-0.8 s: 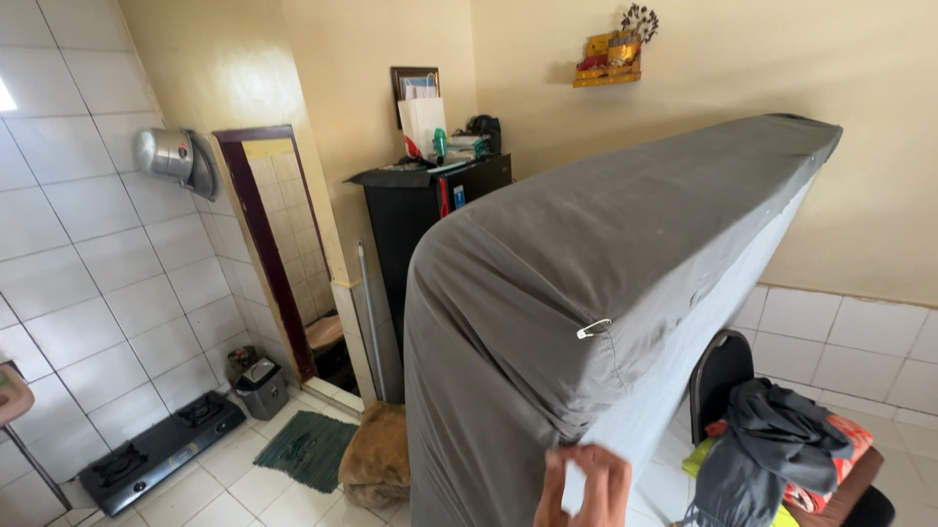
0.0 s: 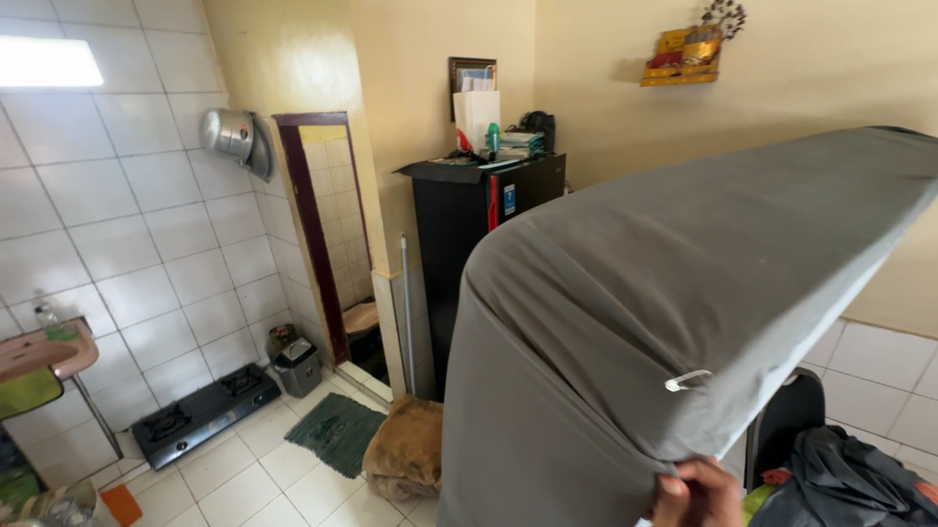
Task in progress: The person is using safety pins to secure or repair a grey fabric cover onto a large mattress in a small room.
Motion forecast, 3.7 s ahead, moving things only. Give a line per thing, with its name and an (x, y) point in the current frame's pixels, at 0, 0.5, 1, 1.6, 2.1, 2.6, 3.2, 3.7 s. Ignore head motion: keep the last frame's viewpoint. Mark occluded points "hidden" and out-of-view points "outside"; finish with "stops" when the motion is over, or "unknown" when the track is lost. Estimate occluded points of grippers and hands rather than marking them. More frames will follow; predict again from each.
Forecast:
grey fabric mattress cover: (652, 325) (655, 323) (659, 320) (662, 309) (657, 305) (654, 294) (639, 292) (629, 291)

